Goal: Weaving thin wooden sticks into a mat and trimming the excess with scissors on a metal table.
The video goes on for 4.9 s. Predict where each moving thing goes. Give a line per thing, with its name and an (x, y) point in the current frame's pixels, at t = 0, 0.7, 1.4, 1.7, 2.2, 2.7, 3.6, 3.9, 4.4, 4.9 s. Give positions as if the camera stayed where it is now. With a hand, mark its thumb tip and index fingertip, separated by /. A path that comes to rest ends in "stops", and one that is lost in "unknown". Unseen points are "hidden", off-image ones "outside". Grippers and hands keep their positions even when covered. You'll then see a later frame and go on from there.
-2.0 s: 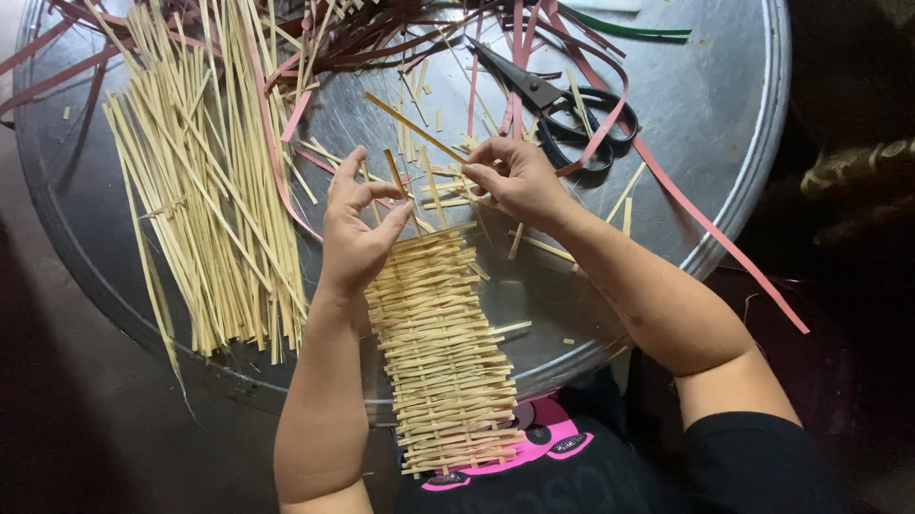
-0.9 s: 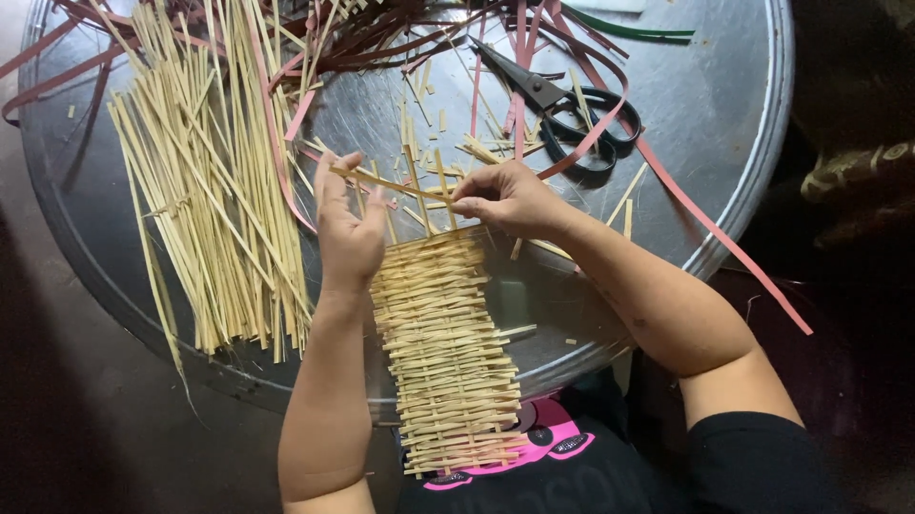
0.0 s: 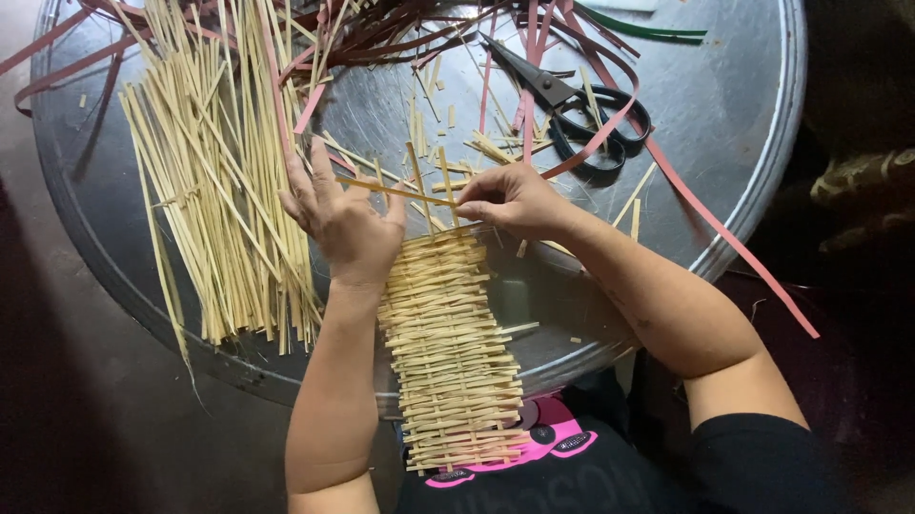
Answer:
thin wooden stick: (400, 193) (412, 180) (427, 201) (431, 214) (436, 219) (436, 223) (445, 215) (447, 219) (452, 222) (452, 227)
left hand: (396, 188)/(376, 192) (406, 186)/(390, 197) (352, 172)/(373, 172) (364, 195)/(404, 194) (375, 210)/(421, 212) (377, 211)/(423, 213) (374, 208)/(420, 205) (375, 212)/(411, 212) (388, 214)/(413, 215) (391, 212)/(410, 218)
right hand: (459, 207)/(454, 206) (465, 200)/(459, 199) (484, 201)/(476, 202) (483, 207)/(469, 208) (490, 208)/(471, 205) (488, 215)/(474, 214) (504, 208)/(475, 204) (506, 211)/(484, 207) (512, 212)/(490, 210) (516, 214)/(494, 212)

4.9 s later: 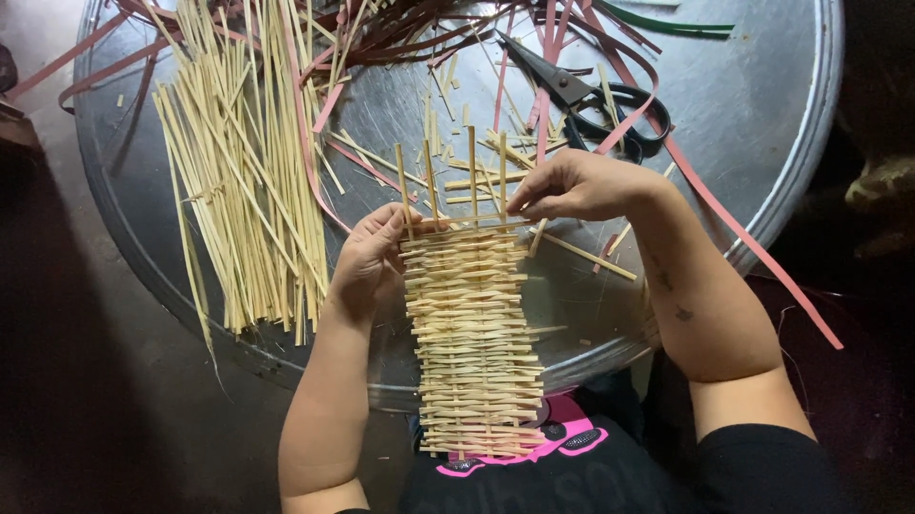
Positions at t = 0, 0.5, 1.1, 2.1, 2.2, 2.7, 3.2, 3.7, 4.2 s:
woven wooden stick mat: (472, 341) (473, 341) (466, 296) (514, 316) (516, 316) (515, 319) (496, 311) (497, 323) (499, 324)
left hand: (402, 209)/(420, 216) (403, 209)/(418, 216) (364, 191)/(381, 194) (448, 236)/(442, 201) (451, 237)/(444, 202) (453, 240)/(447, 212) (429, 245)/(420, 216) (432, 253)/(428, 221) (438, 255)/(439, 230)
right hand: (526, 213)/(504, 211) (529, 213)/(507, 214) (493, 165)/(491, 134) (476, 262)/(462, 197) (478, 261)/(464, 198) (482, 259)/(471, 208) (473, 244)/(459, 176) (483, 255)/(467, 203) (479, 251)/(474, 212)

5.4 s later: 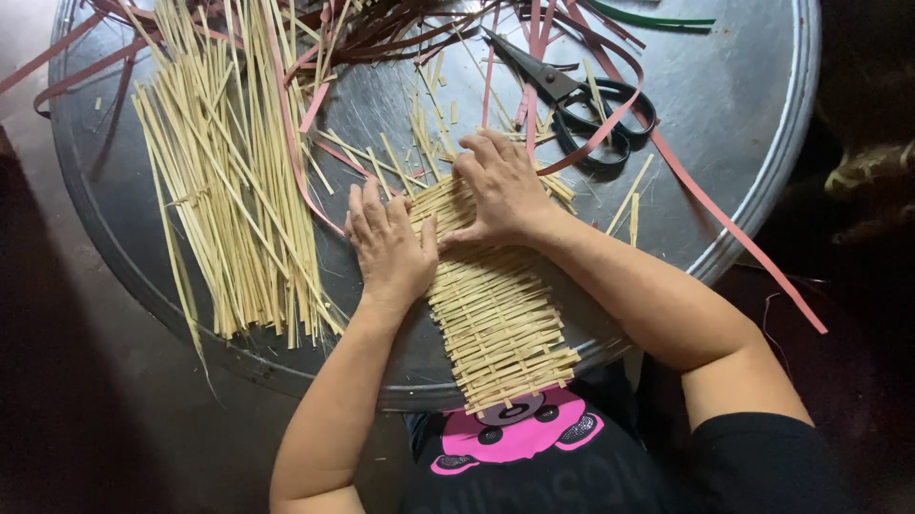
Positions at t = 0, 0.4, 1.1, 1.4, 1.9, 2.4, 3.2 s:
woven wooden stick mat: (486, 294) (487, 295) (487, 295) (487, 294) (487, 295) (482, 293) (435, 264)
left hand: (435, 220)/(406, 210) (437, 223)/(406, 210) (437, 221)/(406, 203) (435, 221)/(404, 197) (437, 221)/(405, 203) (412, 209)/(374, 196) (338, 192)/(334, 197)
right hand: (439, 244)/(459, 179) (442, 243)/(469, 177) (442, 243)/(460, 175) (443, 245)/(456, 179) (441, 244)/(456, 182) (481, 173)/(494, 121) (550, 115)/(566, 108)

